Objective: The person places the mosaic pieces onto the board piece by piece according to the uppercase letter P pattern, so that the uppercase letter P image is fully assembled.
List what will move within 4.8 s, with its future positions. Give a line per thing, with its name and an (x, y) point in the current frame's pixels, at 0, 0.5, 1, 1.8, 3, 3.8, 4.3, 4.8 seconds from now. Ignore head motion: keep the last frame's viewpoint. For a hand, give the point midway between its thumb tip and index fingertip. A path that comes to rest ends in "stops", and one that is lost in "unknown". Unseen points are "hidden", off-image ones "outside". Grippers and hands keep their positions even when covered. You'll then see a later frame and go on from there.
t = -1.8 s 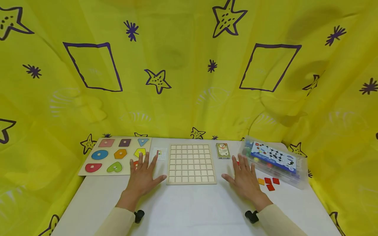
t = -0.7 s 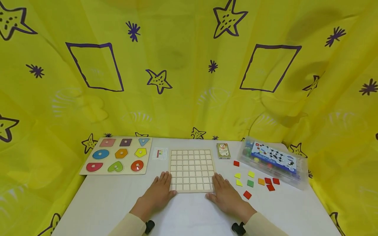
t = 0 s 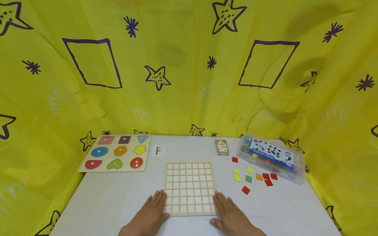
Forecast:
yellow square tile: (237, 178) (237, 178) (237, 178) (237, 178) (237, 178) (237, 178) (234, 172) (216, 166)
left hand: (170, 206) (167, 199) (168, 193) stops
right hand: (214, 211) (216, 212) (216, 210) (223, 192) (246, 177) (241, 180) (236, 174) (219, 168)

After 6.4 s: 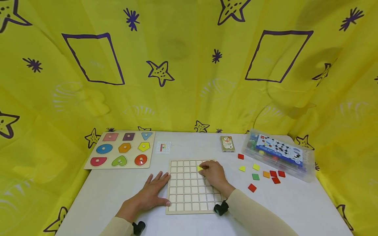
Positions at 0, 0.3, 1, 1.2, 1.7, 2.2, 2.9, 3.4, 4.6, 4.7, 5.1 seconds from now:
orange square tile: (266, 174) (266, 174) (266, 174) (266, 174) (266, 174) (266, 174) (266, 174) (267, 174) (254, 164) (251, 162) (234, 158)
right hand: (202, 170) (202, 170) (204, 167) (207, 165) (226, 164) (250, 174) (264, 174) (272, 174) (259, 165) (255, 163) (239, 159)

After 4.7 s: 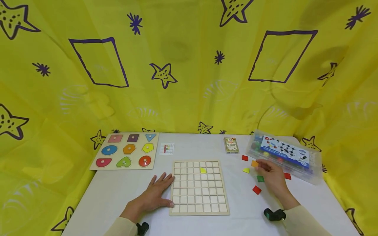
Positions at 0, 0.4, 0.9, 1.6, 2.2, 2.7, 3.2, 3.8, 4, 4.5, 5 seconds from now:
orange square tile: (255, 164) (238, 159) (219, 157) (200, 165) (196, 169) stops
right hand: (260, 165) (243, 160) (224, 158) (205, 166) (201, 171) (200, 172) (201, 170) (204, 170) (206, 167) (215, 163) (243, 171)

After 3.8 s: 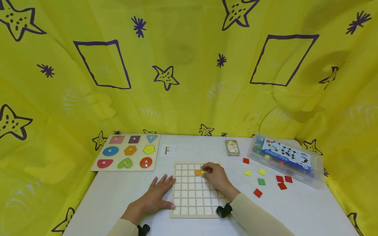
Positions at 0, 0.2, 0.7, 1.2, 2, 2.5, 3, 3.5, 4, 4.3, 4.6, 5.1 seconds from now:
red square tile: (258, 193) (258, 193) (258, 193) (258, 192) (258, 191) (257, 189) (251, 177) (231, 166) (208, 161) (202, 162) (199, 164) (197, 167)
right hand: (205, 172) (207, 169) (217, 165) (244, 173) (261, 192) (261, 191) (255, 179) (235, 168) (212, 163) (205, 164) (203, 164) (200, 168)

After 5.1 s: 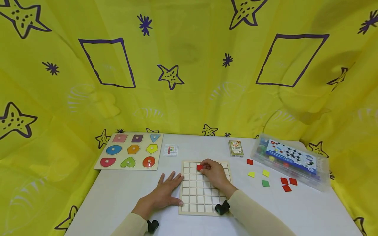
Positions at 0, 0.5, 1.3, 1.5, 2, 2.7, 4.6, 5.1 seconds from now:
red square tile: (287, 188) (287, 188) (287, 188) (287, 188) (287, 188) hidden (280, 186) (278, 181)
right hand: (203, 169) (203, 171) (205, 167) (205, 165) (221, 162) (264, 169) (284, 187) (284, 184)

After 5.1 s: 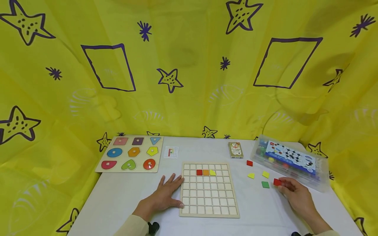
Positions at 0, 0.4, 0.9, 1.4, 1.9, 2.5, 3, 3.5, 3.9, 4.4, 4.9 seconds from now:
red square tile: (278, 182) (271, 179) (259, 174) (242, 169) (220, 169) (204, 174) (202, 177) stops
right hand: (283, 185) (276, 181) (264, 176) (247, 170) (224, 170) (207, 175) (205, 179) (203, 181) (203, 180) (204, 176) (211, 171)

